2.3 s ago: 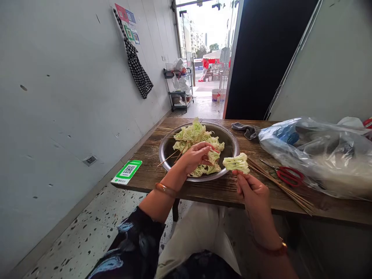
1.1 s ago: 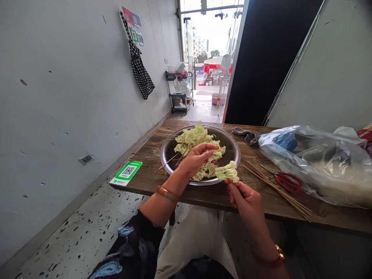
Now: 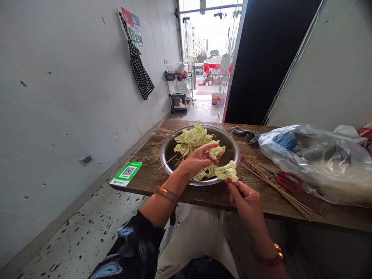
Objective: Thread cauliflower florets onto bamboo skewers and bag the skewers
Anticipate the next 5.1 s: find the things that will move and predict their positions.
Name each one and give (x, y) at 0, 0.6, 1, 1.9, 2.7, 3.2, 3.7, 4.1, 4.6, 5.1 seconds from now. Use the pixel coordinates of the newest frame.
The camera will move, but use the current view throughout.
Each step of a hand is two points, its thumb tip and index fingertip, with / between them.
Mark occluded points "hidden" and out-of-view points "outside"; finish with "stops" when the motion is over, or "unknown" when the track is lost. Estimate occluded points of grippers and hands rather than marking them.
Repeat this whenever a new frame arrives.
left hand: (219, 162)/(221, 146) (212, 148)/(215, 145) (213, 149)/(210, 145) (212, 149)/(207, 147) (214, 150)/(210, 149) (215, 151)/(211, 149) (216, 151)/(211, 149) (216, 152)/(213, 150) (216, 152)/(211, 151) (215, 153)/(210, 153)
right hand: (229, 184)/(223, 184) (228, 183)/(223, 185) (227, 184)/(222, 185) (226, 184)/(221, 185) (227, 185)/(222, 187) (230, 186)/(225, 191) (227, 185)/(223, 192) (226, 184)/(222, 187) (224, 181)/(224, 196) (222, 180)/(224, 196)

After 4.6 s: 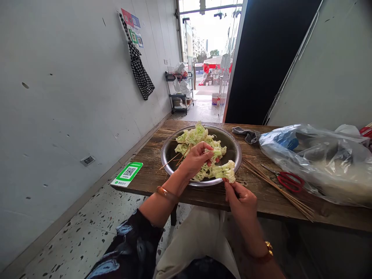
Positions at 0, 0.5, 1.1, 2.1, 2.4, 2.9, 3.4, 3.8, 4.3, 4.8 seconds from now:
bamboo skewer with cauliflower: (224, 171) (222, 171) (218, 169) (214, 165) (216, 162) (212, 153) (211, 153) (217, 155) (216, 163) (219, 169)
green-stemmed cauliflower floret: (214, 153) (216, 154) (214, 155) (208, 152) (209, 151) (208, 143) (206, 143) (216, 147) (216, 152) (218, 158)
left hand: (217, 153)/(212, 152) (216, 154)/(211, 153) (215, 154)/(210, 154) (214, 151)/(211, 155) (212, 152)/(210, 154) (211, 147)/(210, 139) (212, 142)/(204, 139) (222, 146)/(210, 141) (216, 139)/(211, 143) (223, 154)/(215, 157)
right hand: (226, 182)/(226, 196) (224, 180)/(225, 196) (220, 178)/(223, 194) (217, 175)/(215, 173) (219, 175)/(216, 170) (215, 164)/(213, 160) (212, 162)/(207, 159) (217, 161)/(211, 166) (217, 169)/(216, 183) (220, 175)/(214, 184)

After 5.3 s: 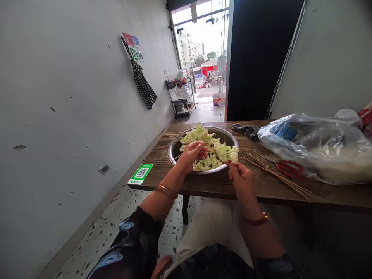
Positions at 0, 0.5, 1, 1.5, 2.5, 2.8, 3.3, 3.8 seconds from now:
bamboo skewer with cauliflower: (227, 157) (236, 149) (225, 139) (222, 141) (222, 141) (224, 139) (225, 148) (219, 166)
green-stemmed cauliflower floret: (224, 150) (233, 143) (222, 133) (221, 135) (221, 136) (224, 134) (223, 142) (217, 161)
left hand: (206, 142)/(207, 145) (206, 157)/(208, 159) (196, 157)/(197, 160) (207, 162)/(209, 164) (211, 154)/(210, 151) (214, 147)/(210, 146) (208, 145)/(207, 144) (210, 147)/(207, 146)
right hand: (230, 162)/(225, 165) (237, 156)/(234, 159) (227, 146)/(222, 150) (225, 147)/(222, 156) (225, 148)/(222, 155) (227, 146)/(222, 151) (229, 154)/(224, 159) (223, 173)/(219, 178)

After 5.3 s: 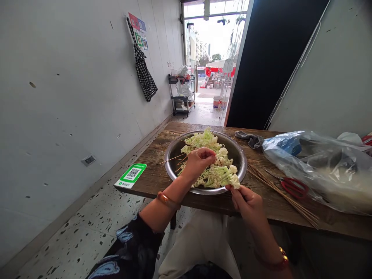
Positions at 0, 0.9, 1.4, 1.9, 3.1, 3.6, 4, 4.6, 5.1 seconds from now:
bamboo skewer with cauliflower: (226, 178) (224, 178) (226, 179) (225, 177) (221, 176) (222, 176) (223, 172) (221, 168) (222, 167)
green-stemmed cauliflower floret: (224, 171) (223, 172) (225, 172) (224, 171) (221, 169) (222, 169) (224, 166) (223, 160) (225, 160)
pale cauliflower floret: (218, 160) (218, 160) (220, 161) (221, 161) (221, 158) (222, 160) (223, 156) (218, 153) (220, 153)
left hand: (217, 158)/(216, 157) (218, 159)/(214, 159) (219, 161)/(217, 161) (222, 165)/(220, 165) (224, 158)/(224, 167) (225, 160)/(224, 167) (225, 157)/(225, 159) (225, 161)/(220, 149) (228, 162)/(227, 154)
right hand: (231, 188)/(233, 203) (231, 187)/(232, 202) (232, 188)/(228, 196) (231, 187)/(230, 199) (226, 186)/(220, 189) (226, 185)/(223, 194) (228, 183)/(226, 196) (225, 178)/(220, 178) (226, 176)/(222, 185)

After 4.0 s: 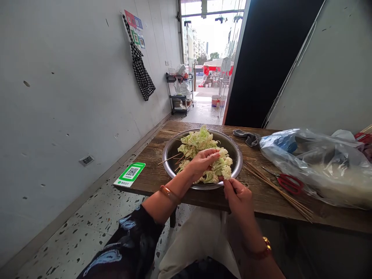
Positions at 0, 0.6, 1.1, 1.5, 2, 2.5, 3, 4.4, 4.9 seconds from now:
bamboo skewer with cauliflower: (220, 170) (219, 165) (220, 165) (222, 165) (219, 167) (220, 168) (220, 168) (231, 155) (230, 158)
green-stemmed cauliflower floret: (221, 164) (220, 158) (222, 158) (224, 158) (221, 161) (222, 163) (221, 163) (230, 150) (230, 153)
pale cauliflower floret: (220, 154) (216, 151) (218, 151) (218, 150) (218, 152) (220, 155) (220, 154) (230, 144) (230, 147)
left hand: (222, 155)/(222, 157) (222, 158)/(218, 147) (225, 160)/(224, 152) (225, 160)/(224, 150) (221, 152)/(218, 158) (224, 157)/(219, 160) (224, 155)/(217, 160) (210, 152)/(211, 155) (204, 173)/(206, 173)
right hand: (226, 180)/(224, 193) (222, 175)/(217, 176) (224, 173)/(220, 182) (224, 172)/(224, 186) (223, 175)/(221, 188) (224, 177)/(223, 189) (224, 181)/(220, 178) (235, 170)/(229, 169) (234, 173)/(228, 172)

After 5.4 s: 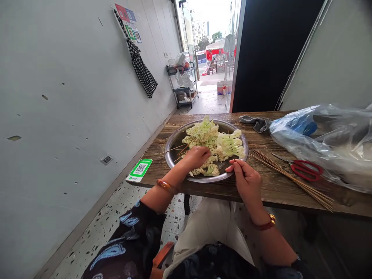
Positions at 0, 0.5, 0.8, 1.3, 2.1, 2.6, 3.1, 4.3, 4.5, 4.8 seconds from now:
bamboo skewer with cauliflower: (231, 148) (229, 149) (230, 152) (228, 158) (227, 165) (225, 165) (223, 165) (220, 166) stops
green-stemmed cauliflower floret: (230, 143) (227, 145) (229, 147) (227, 153) (226, 160) (223, 160) (222, 160) (219, 161) stops
pale cauliflower floret: (231, 136) (228, 138) (230, 140) (226, 147) (225, 154) (222, 154) (221, 154) (218, 155) stops
small cauliflower floret: (212, 158) (208, 150) (208, 150) (203, 147) (211, 146) stops
left hand: (211, 156)/(210, 160) (208, 144)/(206, 145) (205, 141)/(204, 146) (204, 142)/(209, 143) (209, 146)/(206, 146) (211, 149)/(211, 144) (208, 145)/(209, 144) (207, 147)/(207, 145) stops
right hand: (236, 164)/(229, 164) (235, 165)/(229, 165) (234, 170)/(229, 169) (232, 176)/(227, 177) (234, 185)/(229, 181) (231, 184)/(228, 177) (232, 185)/(228, 177) stops

